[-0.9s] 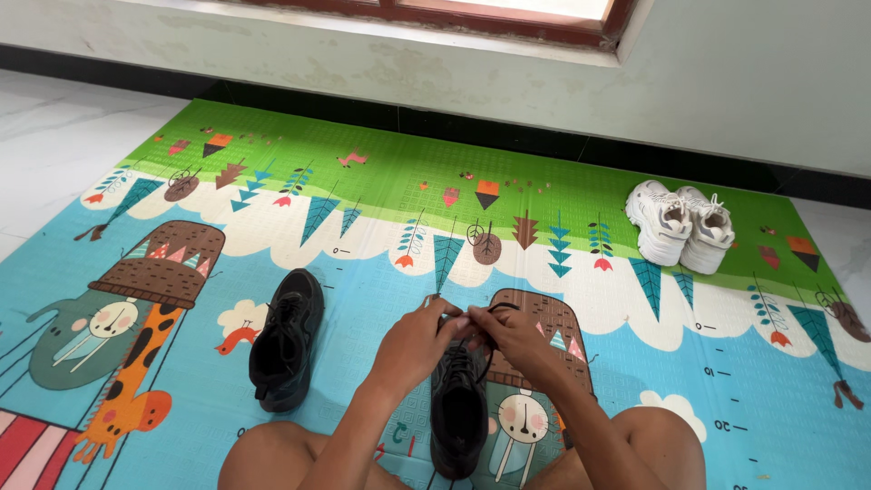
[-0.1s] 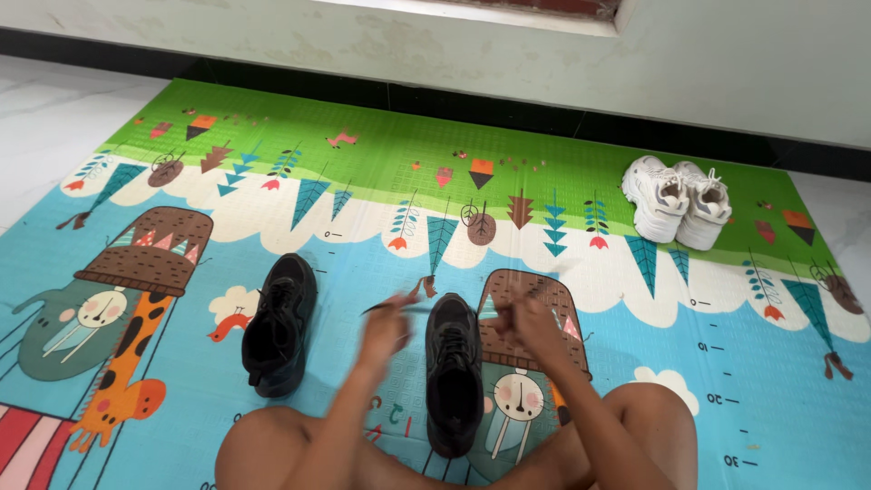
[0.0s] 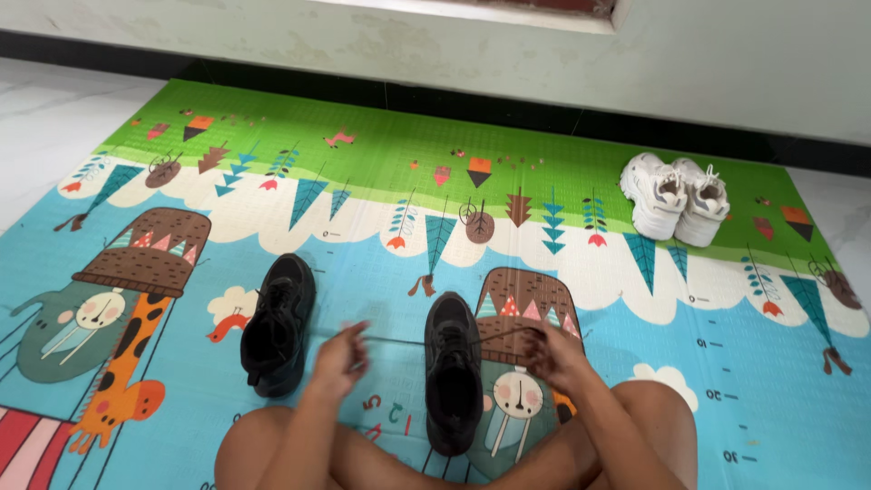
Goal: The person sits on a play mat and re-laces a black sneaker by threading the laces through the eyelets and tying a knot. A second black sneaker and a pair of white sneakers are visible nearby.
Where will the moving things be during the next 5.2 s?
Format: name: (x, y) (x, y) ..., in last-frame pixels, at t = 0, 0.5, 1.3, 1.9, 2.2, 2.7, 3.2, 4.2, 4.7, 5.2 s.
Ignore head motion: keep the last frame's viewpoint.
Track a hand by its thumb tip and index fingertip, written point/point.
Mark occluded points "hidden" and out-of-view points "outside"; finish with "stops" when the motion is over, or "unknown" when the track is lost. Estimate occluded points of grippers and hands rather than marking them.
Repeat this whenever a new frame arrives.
left hand: (356, 322)/(373, 325) (432, 358)/(431, 348) (430, 325)/(442, 332) (455, 324)/(457, 325) (446, 330)/(447, 336) (445, 339)/(447, 336) (450, 341)/(457, 354) (432, 362)/(429, 382) (431, 358)/(429, 359) (406, 362)/(403, 369)
right hand: (543, 318)/(522, 328) (466, 365)/(471, 351) (476, 327)/(460, 330) (454, 332)/(448, 347) (458, 331)/(452, 345) (455, 346)/(455, 342) (457, 347)/(466, 337) (478, 359)/(485, 363) (477, 356)/(481, 366) (490, 347)/(491, 361)

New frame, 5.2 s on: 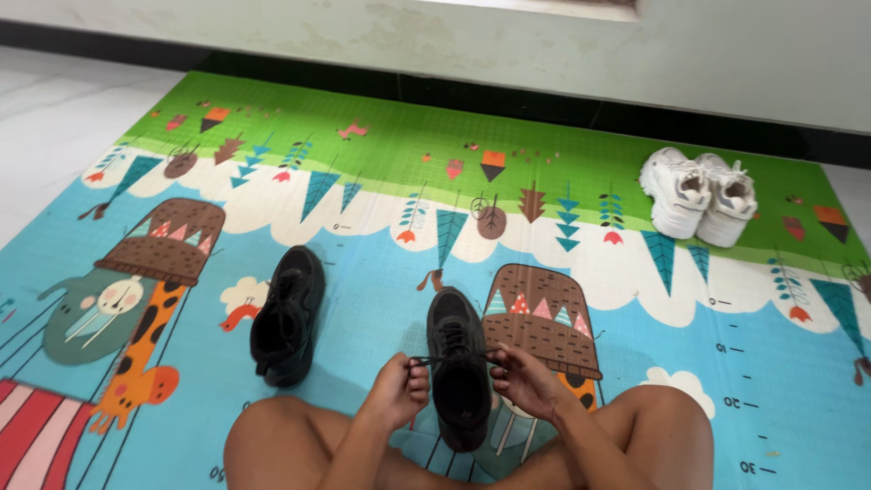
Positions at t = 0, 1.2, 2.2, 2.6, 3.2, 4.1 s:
black sneaker: (457, 367) (462, 367) (475, 274) (471, 246) (465, 258) (455, 290)
black sneaker: (287, 316) (287, 316) (386, 273) (417, 238) (420, 244) (404, 277)
pair of white sneakers: (698, 196) (698, 196) (698, 196) (698, 196) (698, 196) (706, 234)
left hand: (415, 357)/(412, 364) (414, 353)/(412, 368) (390, 323)/(376, 318) (424, 294)/(412, 286) (437, 302)/(418, 270) (435, 357)/(433, 332)
right hand: (501, 344)/(501, 360) (507, 340)/(509, 361) (478, 328)/(492, 319) (475, 301)/(485, 292) (556, 276)/(568, 250) (671, 269)/(702, 258)

